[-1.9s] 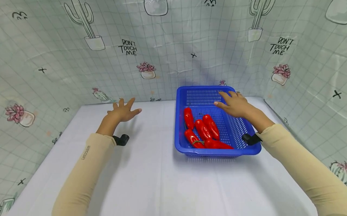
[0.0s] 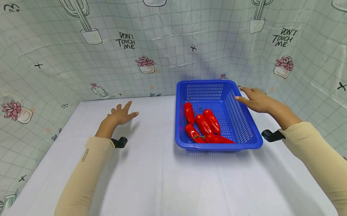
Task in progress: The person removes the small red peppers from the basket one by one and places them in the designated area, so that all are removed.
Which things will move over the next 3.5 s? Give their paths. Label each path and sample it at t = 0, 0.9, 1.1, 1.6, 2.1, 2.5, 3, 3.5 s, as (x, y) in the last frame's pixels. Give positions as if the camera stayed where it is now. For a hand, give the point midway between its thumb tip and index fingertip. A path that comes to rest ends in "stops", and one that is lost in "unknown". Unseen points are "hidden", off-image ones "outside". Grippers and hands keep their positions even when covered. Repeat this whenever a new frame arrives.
blue plastic basket: (214, 115) (214, 115) (214, 115) (210, 116) (206, 116) (200, 116) (196, 116) (193, 116)

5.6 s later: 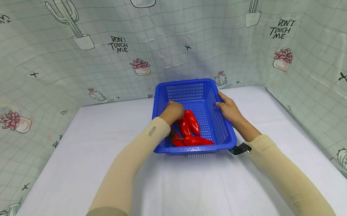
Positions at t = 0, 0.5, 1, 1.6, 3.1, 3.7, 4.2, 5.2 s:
small red pepper: hidden hidden hidden hidden (171, 92) (147, 92) (133, 102) (128, 117)
left hand: (180, 114) (181, 113) (182, 108) (181, 107) (173, 84) (152, 82) (139, 92) (135, 108)

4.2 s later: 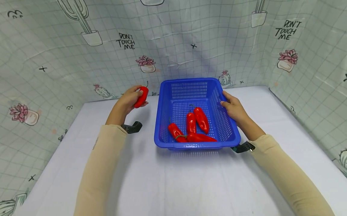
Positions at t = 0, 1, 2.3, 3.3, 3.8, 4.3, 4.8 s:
small red pepper: (142, 97) (135, 112) (122, 120) (112, 125) stops
left hand: (145, 89) (140, 105) (124, 115) (111, 115) (125, 99) (149, 96) (172, 110)

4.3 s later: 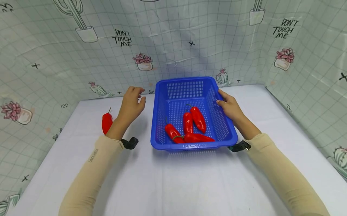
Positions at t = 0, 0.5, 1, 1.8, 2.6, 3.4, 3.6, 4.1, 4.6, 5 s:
small red pepper: (173, 134) (173, 134) (173, 134) (173, 134) (177, 136) (178, 133) (178, 132) (180, 124) (179, 116) (180, 112)
left hand: (147, 94) (170, 109) (175, 125) (174, 129) (176, 136) (179, 130) (179, 127) (185, 125) (185, 116) (185, 108)

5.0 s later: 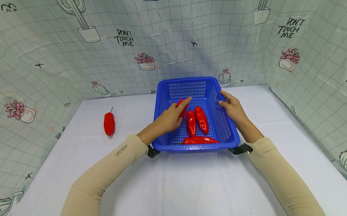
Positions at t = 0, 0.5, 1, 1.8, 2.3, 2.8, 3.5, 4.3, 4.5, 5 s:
small red pepper: (182, 113) (180, 113) (177, 106) (143, 105) (127, 112) (123, 117) (121, 120) (118, 124) (117, 126) (116, 127)
left hand: (187, 108) (184, 103) (179, 95) (145, 95) (127, 103) (124, 108) (123, 112) (120, 116) (119, 118) (118, 118)

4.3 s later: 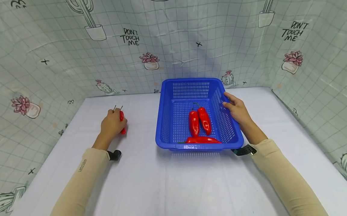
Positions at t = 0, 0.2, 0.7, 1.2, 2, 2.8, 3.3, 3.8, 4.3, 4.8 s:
left hand: (123, 115) (123, 116) (121, 117) (121, 116) (132, 103) (180, 109) (186, 125) (192, 113) (192, 129) (193, 131)

